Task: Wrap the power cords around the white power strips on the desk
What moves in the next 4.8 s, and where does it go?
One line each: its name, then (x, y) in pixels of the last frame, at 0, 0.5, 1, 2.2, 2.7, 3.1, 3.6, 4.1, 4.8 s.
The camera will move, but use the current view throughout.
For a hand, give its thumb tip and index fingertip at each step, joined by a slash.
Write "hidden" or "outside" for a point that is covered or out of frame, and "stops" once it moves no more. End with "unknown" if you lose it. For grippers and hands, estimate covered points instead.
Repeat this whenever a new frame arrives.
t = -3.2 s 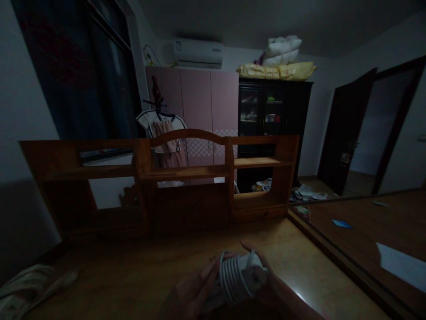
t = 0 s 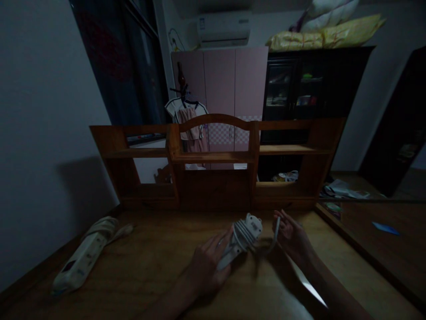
white power strip with grey cord: (238, 242) (223, 222) (252, 254) (206, 218) (212, 216) (236, 238) (251, 261) (242, 249) (222, 224)
left hand: (228, 264)/(233, 231) (222, 245)/(214, 217) (232, 280)/(243, 250) (210, 226)/(197, 211) (217, 232)/(199, 209) (227, 262)/(214, 223) (230, 284)/(243, 249) (230, 271)/(230, 234) (222, 242)/(210, 213)
right hand: (280, 215)/(278, 213) (252, 243)/(249, 243) (261, 231)/(256, 226) (266, 230)/(261, 225) (258, 229)/(253, 236) (256, 236)/(252, 237) (273, 224)/(269, 224) (280, 219)/(280, 220) (272, 223)/(273, 224)

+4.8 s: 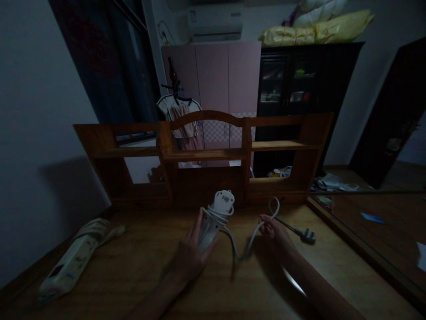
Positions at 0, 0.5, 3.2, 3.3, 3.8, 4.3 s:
white power strip with grey cord: (215, 220) (230, 236) (224, 228) (216, 220) (216, 219) (243, 250)
left hand: (214, 239)/(202, 211) (218, 260)/(211, 227) (218, 248)/(209, 219) (214, 239)/(200, 212) (214, 239)/(204, 212) (223, 274)/(230, 242)
right hand: (264, 218)/(265, 219) (264, 218)/(263, 214) (262, 216)/(257, 215) (255, 223)/(252, 220) (237, 249)/(231, 234) unknown

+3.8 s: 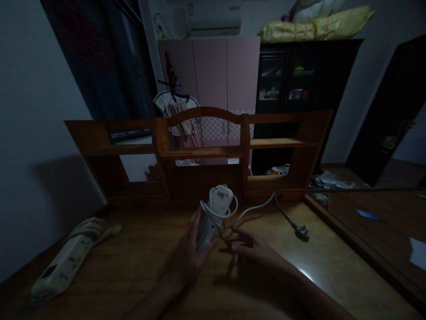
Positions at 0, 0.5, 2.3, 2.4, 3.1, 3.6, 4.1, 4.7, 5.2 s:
white power strip with grey cord: (214, 218) (241, 248) (244, 251) (250, 265) (253, 270) (244, 254) (233, 236) (208, 220) (225, 232)
left hand: (212, 237)/(201, 211) (221, 273)/(228, 241) (223, 278)/(231, 246) (225, 288)/(240, 259) unknown

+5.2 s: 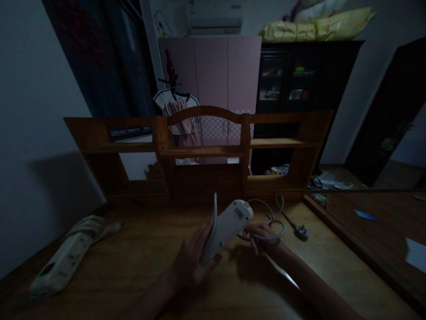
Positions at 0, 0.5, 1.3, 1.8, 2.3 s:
white power strip with grey cord: (225, 231) (228, 232) (199, 220) (193, 230) (202, 227)
left hand: (217, 255)/(212, 222) (217, 255)/(213, 224) (197, 222)/(202, 220) (193, 217)/(203, 222) (200, 220)/(206, 223)

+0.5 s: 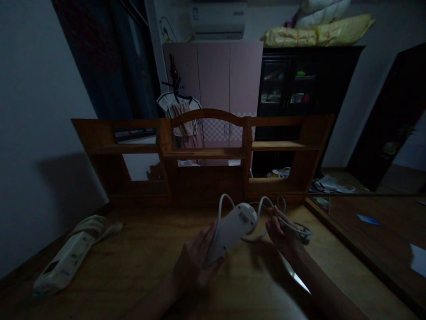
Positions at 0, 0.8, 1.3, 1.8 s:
white power strip with grey cord: (230, 233) (201, 221) (194, 231) (204, 228)
left hand: (218, 256)/(214, 224) (199, 223)/(203, 221) (195, 217)/(205, 223) (202, 221)/(207, 224)

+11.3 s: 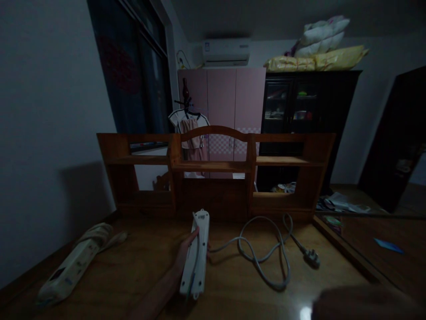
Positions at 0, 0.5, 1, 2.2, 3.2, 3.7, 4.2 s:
white power strip with grey cord: (196, 253) (211, 274) (193, 251) (222, 293) (205, 277) (201, 259) (200, 255)
left hand: (202, 230)/(210, 241) (213, 270)/(213, 249) (196, 225)/(204, 237) (231, 286)/(239, 271) (214, 249)/(224, 263) (204, 231)/(210, 232) (203, 233)/(198, 221)

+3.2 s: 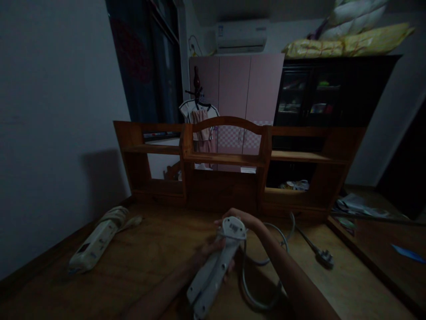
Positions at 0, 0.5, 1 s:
white power strip with grey cord: (216, 265) (212, 248) (212, 244)
left hand: (225, 239)/(235, 254) (215, 222)/(220, 223) (215, 223)/(209, 211)
right hand: (220, 225)/(229, 228) (230, 220)/(226, 221) (220, 223)/(218, 217)

